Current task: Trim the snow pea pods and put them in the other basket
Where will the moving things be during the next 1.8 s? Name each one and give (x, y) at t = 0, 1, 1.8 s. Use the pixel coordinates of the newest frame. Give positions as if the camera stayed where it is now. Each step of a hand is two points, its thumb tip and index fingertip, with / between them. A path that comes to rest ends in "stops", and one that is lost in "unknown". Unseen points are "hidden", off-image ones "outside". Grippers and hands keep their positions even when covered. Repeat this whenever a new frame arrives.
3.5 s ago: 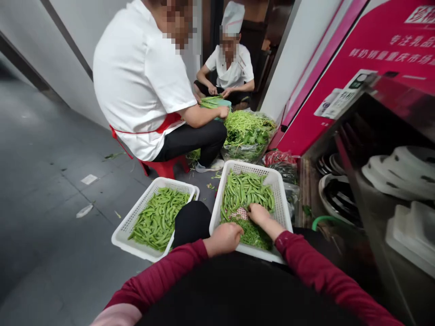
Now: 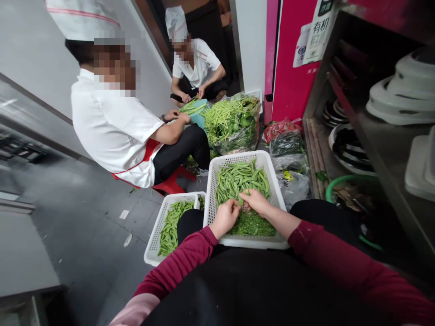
green snow pea pod: (242, 199) (246, 212) hidden
left hand: (238, 208)/(239, 208) (235, 216)/(237, 211) (238, 229)/(238, 234)
right hand: (240, 195)/(241, 197) (242, 208)/(247, 209) (237, 188)/(236, 188)

